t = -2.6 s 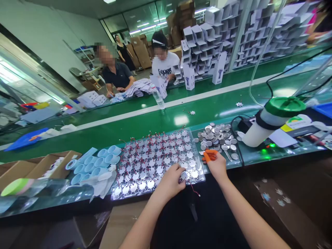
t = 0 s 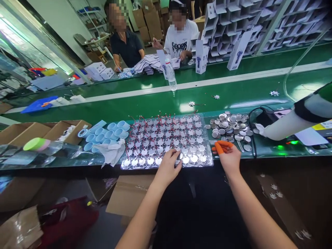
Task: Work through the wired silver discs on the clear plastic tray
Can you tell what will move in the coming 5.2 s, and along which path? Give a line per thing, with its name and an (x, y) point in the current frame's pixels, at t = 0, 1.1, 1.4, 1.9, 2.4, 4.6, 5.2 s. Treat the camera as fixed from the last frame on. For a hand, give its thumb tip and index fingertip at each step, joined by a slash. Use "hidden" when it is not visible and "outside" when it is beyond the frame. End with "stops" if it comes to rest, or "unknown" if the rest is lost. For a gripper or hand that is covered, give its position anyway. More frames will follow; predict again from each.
wired silver disc: (179, 156) (180, 156) (180, 155) (178, 153) (181, 157) (184, 155) (170, 149)
left hand: (181, 161)/(183, 152) (180, 159)/(182, 154) (180, 159)/(182, 153) (177, 154)/(179, 152) (181, 161)/(184, 154) (185, 158)/(185, 155) (167, 150)/(167, 143)
right hand: (215, 144)/(218, 143) (189, 156)/(190, 154) (189, 156)/(189, 154) (191, 153)/(193, 152) (190, 155)/(192, 154) (188, 159)/(191, 155) (188, 155)/(192, 153)

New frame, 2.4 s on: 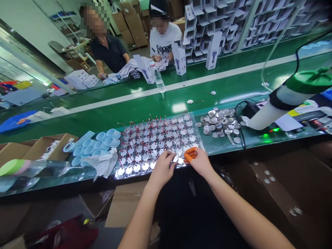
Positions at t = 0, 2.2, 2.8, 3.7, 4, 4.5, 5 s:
wired silver disc: (175, 158) (178, 156) (163, 151) (174, 155) stops
left hand: (176, 162)/(178, 155) (179, 159)/(179, 155) (159, 154)/(160, 147) (171, 156)/(171, 149) (172, 157)/(173, 150) stops

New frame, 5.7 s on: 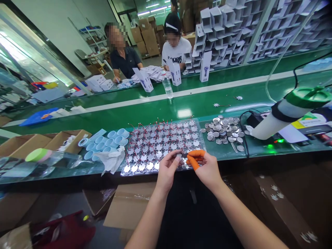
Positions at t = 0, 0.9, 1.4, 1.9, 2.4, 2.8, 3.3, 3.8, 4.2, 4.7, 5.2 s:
wired silver disc: (179, 157) (167, 155) (174, 158) (172, 160) (173, 158) (176, 156) (197, 114) (192, 104) (204, 103) stops
left hand: (179, 158)/(180, 152) (174, 158)/(170, 150) (175, 165)/(181, 155) (180, 163)/(178, 157) (181, 163)/(178, 155) (180, 164)/(183, 156) (191, 125)/(189, 116) (190, 112)/(189, 108) (168, 159)/(168, 150) (186, 137)/(187, 129) (207, 126)/(209, 122)
right hand: (188, 158)/(190, 155) (187, 157)/(190, 156) (191, 156)/(194, 155) (183, 158)/(187, 157) (185, 158)/(188, 157) (191, 154)/(193, 153) (208, 140)/(210, 141) stops

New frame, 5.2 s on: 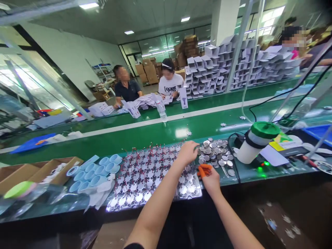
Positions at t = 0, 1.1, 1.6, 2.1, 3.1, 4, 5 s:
wired silver disc: hidden hidden hidden (172, 170) (172, 167) (175, 175) (177, 183)
left hand: (196, 150)/(199, 146) (170, 163)/(170, 162) (147, 168)/(160, 155) (166, 176)/(169, 173) (174, 166)/(174, 166) (177, 180)/(178, 168) (177, 189)/(177, 182)
right hand: (198, 167)/(200, 167) (198, 168)/(201, 167) (198, 168)/(201, 167) (198, 169)/(201, 167) (198, 168)/(201, 167) (197, 169)/(201, 167) (190, 181)/(192, 180)

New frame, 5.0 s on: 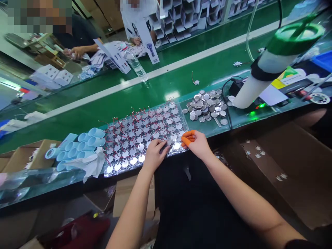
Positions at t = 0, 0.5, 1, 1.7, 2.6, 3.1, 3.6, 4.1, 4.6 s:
left hand: (169, 147)/(168, 142) (169, 147)/(168, 142) (169, 147)/(168, 142) (169, 148)/(168, 142) (169, 148)/(172, 137) (169, 148)/(172, 144) (169, 148)/(173, 142) (169, 146)/(175, 139) (169, 144)/(171, 138)
right hand: (181, 138)/(184, 137) (178, 142)/(179, 139) (178, 141)/(179, 139) (177, 140)/(179, 138) (186, 137)/(189, 135) (189, 137)/(191, 137) (188, 138)/(191, 137) (190, 139)/(193, 138) (177, 137)/(180, 136)

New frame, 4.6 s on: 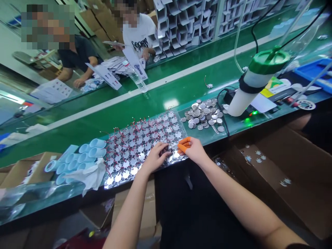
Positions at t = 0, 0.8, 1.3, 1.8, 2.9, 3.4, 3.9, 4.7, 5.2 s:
wired silver disc: (169, 150) (169, 149) (170, 149) (170, 146) (195, 111) (168, 148) (156, 100) (161, 104) (161, 104)
left hand: (170, 152)/(171, 146) (170, 151)/(171, 146) (172, 151)/(172, 146) (172, 149)/(172, 143) (200, 114)/(197, 104) (173, 152)/(172, 144) (162, 103)/(160, 99) (151, 128)/(150, 125) (162, 158)/(166, 157)
right hand: (177, 145)/(180, 144) (175, 148)/(178, 147) (177, 149)/(178, 147) (179, 146)/(180, 144) (193, 131)/(195, 131) (191, 129)/(193, 128) (190, 131)/(194, 130) (190, 134)/(194, 130) (190, 133)/(193, 131)

